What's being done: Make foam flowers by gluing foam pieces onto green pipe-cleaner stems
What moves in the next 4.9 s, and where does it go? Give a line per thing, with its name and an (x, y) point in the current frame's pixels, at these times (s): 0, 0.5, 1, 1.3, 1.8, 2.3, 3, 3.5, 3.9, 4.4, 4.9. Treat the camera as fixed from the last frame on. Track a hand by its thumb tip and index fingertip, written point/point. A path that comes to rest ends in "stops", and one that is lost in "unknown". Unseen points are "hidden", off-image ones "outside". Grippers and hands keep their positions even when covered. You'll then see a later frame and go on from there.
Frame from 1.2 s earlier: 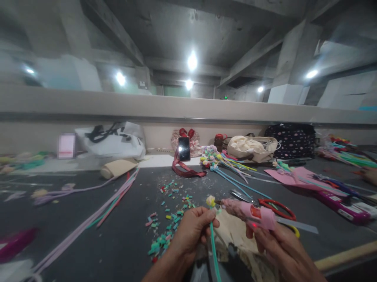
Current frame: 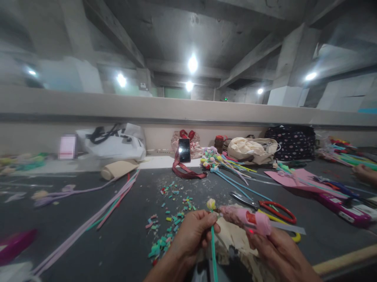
yellow flower on green pipe-cleaner stem: (213, 234) (209, 233) (216, 239) (217, 240) (216, 241) (218, 243) (220, 244) (220, 250) stops
pink hot glue gun: (254, 222) (242, 231) (241, 243) stops
left hand: (217, 213)/(217, 230) (213, 209)/(215, 227) (222, 218)/(224, 241) (223, 218)/(225, 241) (222, 218)/(224, 241) (225, 222)/(225, 245) (227, 228)/(229, 249) (227, 239)/(234, 252) (228, 242)/(233, 253) (228, 241)/(233, 253) (231, 235)/(232, 250)
right hand: (252, 239)/(243, 235) (255, 245)/(243, 228) (232, 225)/(229, 230) (232, 227)/(233, 232) (234, 227)/(232, 229) (234, 233)/(231, 239) (240, 229)/(238, 236) (232, 218)/(229, 226) (234, 222)/(232, 232) (232, 226)/(232, 235) (231, 225)/(234, 236)

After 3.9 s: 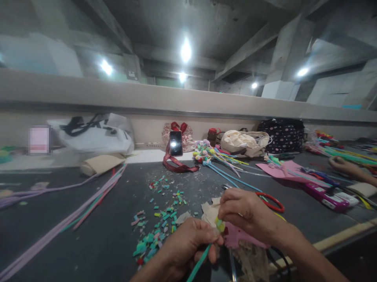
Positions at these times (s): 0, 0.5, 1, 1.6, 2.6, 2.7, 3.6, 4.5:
yellow flower on green pipe-cleaner stem: (209, 247) (209, 247) (208, 247) (207, 243) (208, 224) (204, 222) (206, 222) (208, 229)
left hand: (218, 236)/(223, 247) (218, 235)/(223, 247) (221, 229)/(222, 243) (216, 228)/(221, 241) (209, 210)/(212, 218) (208, 207)/(210, 216) (208, 209)/(203, 219) (213, 216)/(209, 224)
right hand: (224, 216)/(222, 226) (222, 220)/(222, 229) (222, 219)/(225, 230) (232, 207)/(221, 207) (220, 215)/(222, 229) (211, 225)/(213, 233) (206, 221)/(212, 232) (214, 202)/(216, 211)

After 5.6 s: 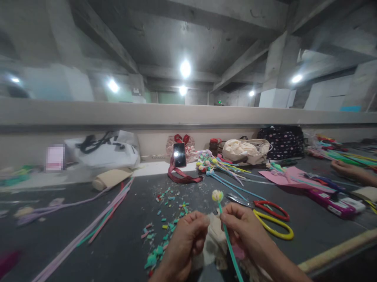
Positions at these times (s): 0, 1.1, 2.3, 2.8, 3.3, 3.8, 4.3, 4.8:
yellow flower on green pipe-cleaner stem: (225, 228) (225, 230) (225, 229) (213, 229) (200, 230) (200, 234) (144, 245) (133, 257)
left hand: (209, 220)/(205, 231) (201, 209)/(199, 235) (209, 215)/(210, 219) (208, 211)/(207, 215) (200, 206)/(202, 217) (201, 211)/(204, 225) (160, 193)/(164, 196) (151, 198)/(154, 199)
right hand: (220, 215)/(226, 224) (220, 218)/(225, 225) (219, 215)/(223, 223) (212, 215)/(215, 225) (210, 219)/(209, 226) (206, 216)/(201, 211) (215, 221)/(215, 223) (198, 247)/(198, 257)

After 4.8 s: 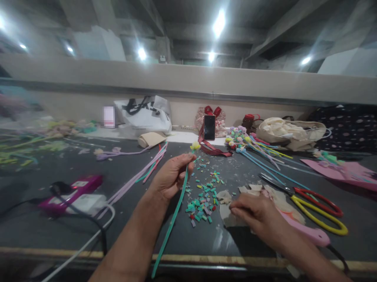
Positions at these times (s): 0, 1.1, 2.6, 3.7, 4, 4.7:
yellow flower on green pipe-cleaner stem: (180, 201) (178, 201) (180, 196) (185, 199) (183, 199) (196, 196)
left hand: (193, 158)/(195, 160) (194, 161)/(197, 162) (191, 159)/(193, 159) (197, 164)/(199, 165) (195, 162)/(196, 163) (209, 171)/(208, 176)
right hand: (235, 210)/(234, 217) (216, 198)/(211, 198) (216, 173)/(212, 175) (214, 182)/(209, 183) (217, 186)/(214, 189) (221, 177)/(220, 177)

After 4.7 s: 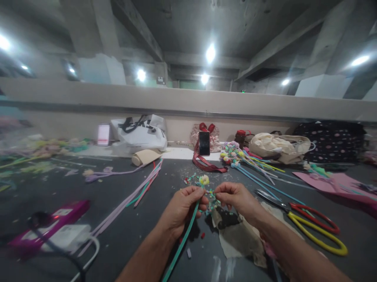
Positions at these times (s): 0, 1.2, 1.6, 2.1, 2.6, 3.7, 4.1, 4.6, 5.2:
small green foam piece: (213, 193) (208, 193) hidden hidden hidden (207, 194) (218, 187) (213, 185) (216, 185)
right hand: (217, 197)/(217, 197) (209, 194)/(210, 201) (211, 197)/(207, 201) (212, 196)/(209, 197) (223, 191)/(216, 190) (210, 197)/(208, 199) (220, 185)/(222, 190) (216, 187)/(216, 190) (220, 185)/(220, 189)

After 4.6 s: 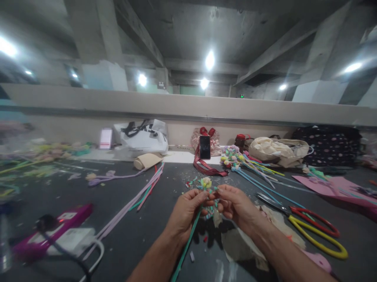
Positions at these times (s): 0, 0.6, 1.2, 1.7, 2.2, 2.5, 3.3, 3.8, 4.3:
small green foam piece: (215, 189) (218, 188) hidden hidden hidden hidden (210, 194) (202, 188) (208, 194)
left hand: (209, 194)/(209, 197) (208, 194)/(207, 199) (204, 192)/(206, 195) (208, 194)/(208, 198) (210, 196)/(209, 202) (210, 195)/(211, 205) (207, 193)/(207, 200) (200, 188)/(202, 194) (207, 194)/(211, 198)
right hand: (218, 190)/(217, 193) (221, 188)/(221, 192) (222, 194)/(222, 197) (220, 196)/(220, 202) (212, 198)/(215, 205) (215, 194)/(214, 204) (213, 211)/(212, 214) (233, 198)/(234, 205) (206, 235)/(197, 205)

